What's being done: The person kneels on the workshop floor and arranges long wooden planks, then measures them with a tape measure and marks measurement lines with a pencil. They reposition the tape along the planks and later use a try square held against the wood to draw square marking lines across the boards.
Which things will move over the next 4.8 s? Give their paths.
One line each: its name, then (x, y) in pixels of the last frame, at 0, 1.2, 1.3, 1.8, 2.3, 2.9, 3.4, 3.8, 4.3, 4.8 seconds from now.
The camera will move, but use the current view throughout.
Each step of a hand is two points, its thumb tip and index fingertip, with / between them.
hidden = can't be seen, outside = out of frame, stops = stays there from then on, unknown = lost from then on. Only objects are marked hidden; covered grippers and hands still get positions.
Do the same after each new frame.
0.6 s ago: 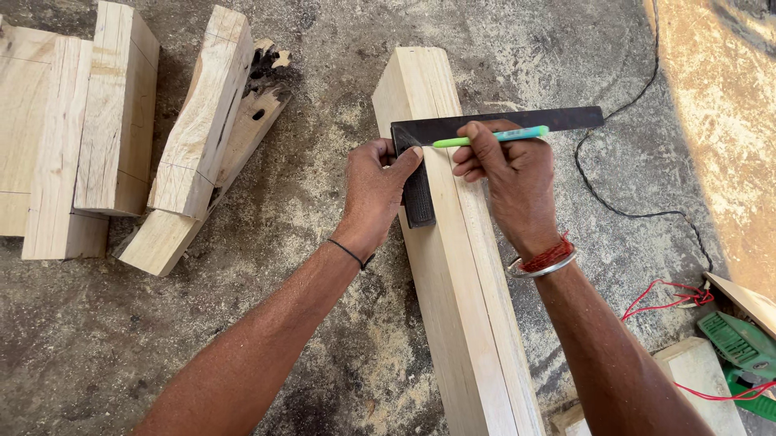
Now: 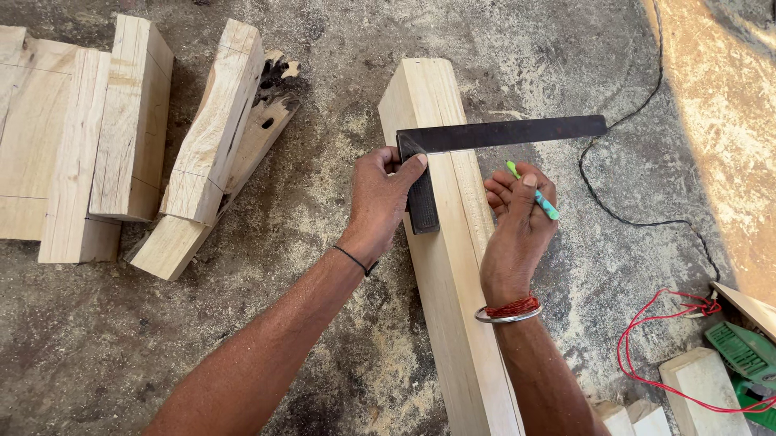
black try square: (461, 137) (440, 66) (439, 61) (437, 51) (436, 49) (436, 50) (438, 50) (434, 51) (431, 52) (425, 50)
green and blue pen: (533, 191) (520, 192) (520, 193) (519, 194) (518, 194) (517, 191) (550, 155) (484, 52) (475, 47) (458, 46)
left hand: (419, 160)/(419, 165) (401, 84)/(401, 86) (398, 80)/(398, 83) (396, 66)/(397, 70) (397, 62)/(398, 67) (395, 62)/(396, 69) (398, 63)/(399, 72) (397, 67)/(400, 74) stops
right hand: (531, 175)/(512, 168) (513, 173)/(500, 165) (513, 173)/(500, 165) (513, 173)/(498, 166) (512, 170)/(499, 165) (511, 171)/(497, 165) (542, 134)/(520, 132) (472, 42)/(457, 54) (463, 38)/(452, 51) (449, 37)/(438, 51)

